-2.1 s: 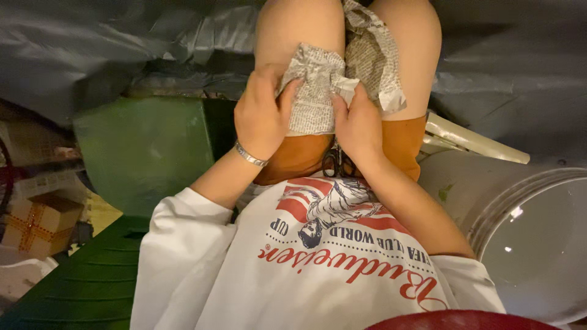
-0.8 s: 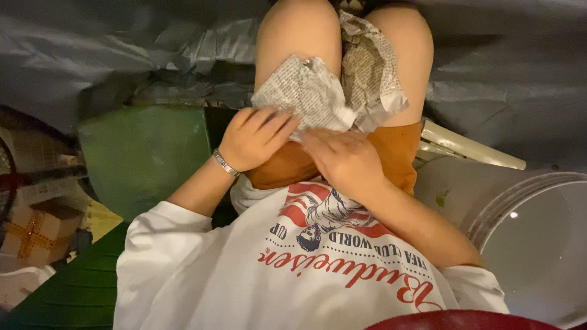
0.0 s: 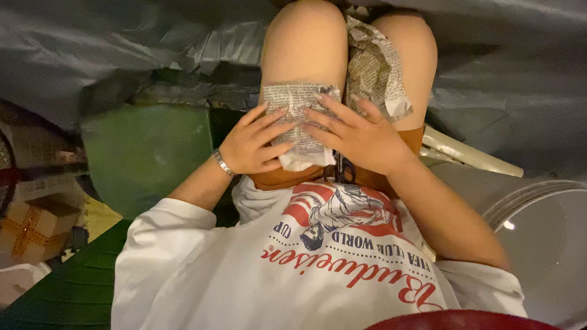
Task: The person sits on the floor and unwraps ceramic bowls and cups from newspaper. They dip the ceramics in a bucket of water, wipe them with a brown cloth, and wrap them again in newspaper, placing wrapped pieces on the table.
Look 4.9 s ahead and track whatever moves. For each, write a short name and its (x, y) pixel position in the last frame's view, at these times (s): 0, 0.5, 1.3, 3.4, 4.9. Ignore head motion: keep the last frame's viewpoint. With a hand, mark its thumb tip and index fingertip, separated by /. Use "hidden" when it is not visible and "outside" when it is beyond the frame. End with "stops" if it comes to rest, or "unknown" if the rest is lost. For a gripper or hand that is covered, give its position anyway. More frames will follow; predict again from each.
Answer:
small newspaper piece: (300, 121) (302, 117) (301, 94) hidden hidden
larger newspaper sheet with orange print: (377, 68) (377, 68) (377, 68) hidden (371, 116)
left hand: (280, 153)/(290, 141) (284, 147)/(295, 139) (274, 94)/(262, 92) (367, 99)/(369, 92) (354, 106)/(381, 72)
right hand: (333, 139)/(309, 123) (339, 134)/(326, 127) (320, 87)/(335, 91) outside outside

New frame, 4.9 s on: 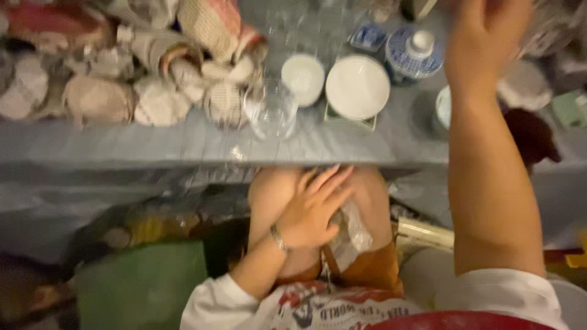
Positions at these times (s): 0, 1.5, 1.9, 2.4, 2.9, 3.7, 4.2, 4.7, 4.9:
larger newspaper sheet with orange print: (349, 229) (343, 198) (357, 184) (290, 190) (269, 208) (304, 251) (322, 252) (337, 215) (342, 202)
black-handled scissors: (328, 292) (328, 292) (328, 292) (328, 292) (322, 281) hidden hidden (337, 304) (337, 304)
left hand: (332, 219)/(349, 191) (288, 208)/(297, 207) (308, 224)/(307, 202) (301, 229)/(310, 228) (288, 235)/(295, 225) (312, 246)/(309, 226) (323, 288)/(327, 263) (310, 268)/(319, 253) (315, 247)/(314, 231)
right hand: outside (368, 243)/(367, 210) (371, 221)/(363, 210) (369, 235)/(387, 214) (316, 280)/(327, 260) (343, 279)/(340, 259) (375, 290)/(378, 262) (372, 267)/(366, 252) (374, 239)/(370, 232)

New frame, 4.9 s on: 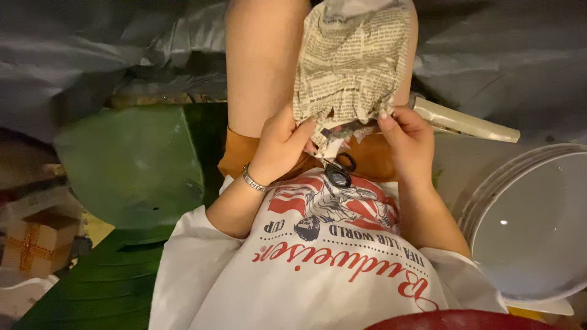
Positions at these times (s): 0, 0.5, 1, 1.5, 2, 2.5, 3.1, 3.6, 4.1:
larger newspaper sheet with orange print: (351, 72) (377, 59) (381, 68) (375, 63) (378, 66) (371, 67) (367, 70) (370, 57) (384, 49)
left hand: (313, 120)/(314, 104) (319, 120)/(354, 96) (339, 107)/(362, 92) (352, 113)/(340, 105) (347, 92)/(365, 77) (330, 114)/(364, 76) (322, 107)/(344, 91) (347, 51)/(330, 45) (381, 76)/(388, 26)
right hand: (383, 118)/(380, 111) (395, 122)/(392, 106) (391, 132)/(378, 110) (405, 78)/(404, 73) (405, 79)/(402, 65) (387, 116)/(396, 76) (399, 105)/(395, 83) (413, 29)/(419, 36) (404, 33)/(404, 10)

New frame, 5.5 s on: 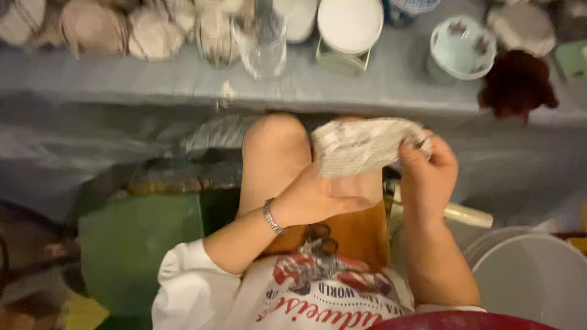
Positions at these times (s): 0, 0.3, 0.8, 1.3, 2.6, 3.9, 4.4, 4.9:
larger newspaper sheet with orange print: (367, 147) (374, 94) outside outside hidden hidden hidden hidden
pale blue floral bowl: (461, 50) (461, 50) (461, 50) (461, 50) (461, 50) (406, 47) (410, 44) (410, 44)
dark brown cloth: (517, 84) (517, 84) (517, 84) (517, 84) (517, 84) (517, 84) (559, 120) (478, 41)
left hand: (360, 185)/(354, 148) (355, 91)/(355, 83) (377, 147)/(381, 132) (377, 145)/(379, 129) (349, 110)/(356, 107) (353, 98)/(356, 84) (350, 105)/(358, 90) (344, 105)/(352, 102)
right hand: (404, 147)/(408, 140) (392, 114)/(408, 70) outside outside (476, 92)/(526, 44) (411, 127)/(416, 87) (550, 134)/(570, 120) (462, 74)/(481, 43)

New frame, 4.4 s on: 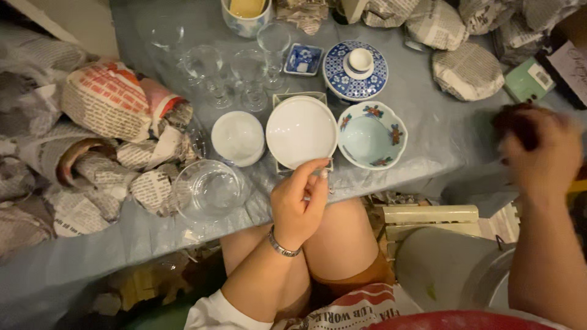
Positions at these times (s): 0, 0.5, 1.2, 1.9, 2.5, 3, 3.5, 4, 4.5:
dark brown cloth: (519, 128) (429, 84) (417, 96) (404, 109) stops
clear glass bowl: (207, 191) (207, 191) (207, 191) (245, 212) (526, 296) (449, 258) (449, 252) (479, 270) (466, 283)
left hand: (323, 177)/(326, 161) (318, 186)/(325, 178) (366, 202)/(343, 213) (365, 227)/(361, 216) (446, 295)/(432, 287) (438, 302)/(438, 299) (439, 306)/(428, 297) stops
right hand: (513, 136)/(527, 120) (420, 104)/(431, 76) (361, 94)/(356, 49) (299, 224)/(286, 217) (534, 291)/(537, 286) (434, 268)/(434, 258) (430, 244)/(437, 233) (482, 234)/(486, 253) (449, 260)/(453, 266)

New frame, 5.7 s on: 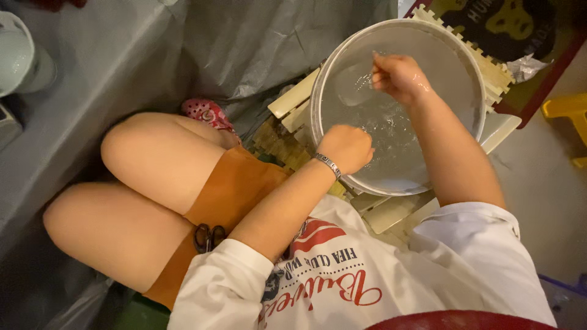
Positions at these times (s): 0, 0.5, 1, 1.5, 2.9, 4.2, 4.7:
clear glass bowl: (357, 84) (373, 95) (369, 112) (367, 85) (357, 100) (359, 103) (368, 101)
left hand: (370, 152)/(357, 153) (371, 152)/(358, 153) (371, 153)/(358, 153) (373, 127)/(345, 96) (343, 71)/(347, 89) (346, 78)/(344, 97) (363, 85)/(347, 87)
right hand: (375, 52)/(374, 68) (382, 66)/(390, 77) (356, 121)/(367, 119) (368, 64)/(370, 73) (373, 75)/(360, 77) (366, 80)/(352, 83) (370, 72)/(354, 80)

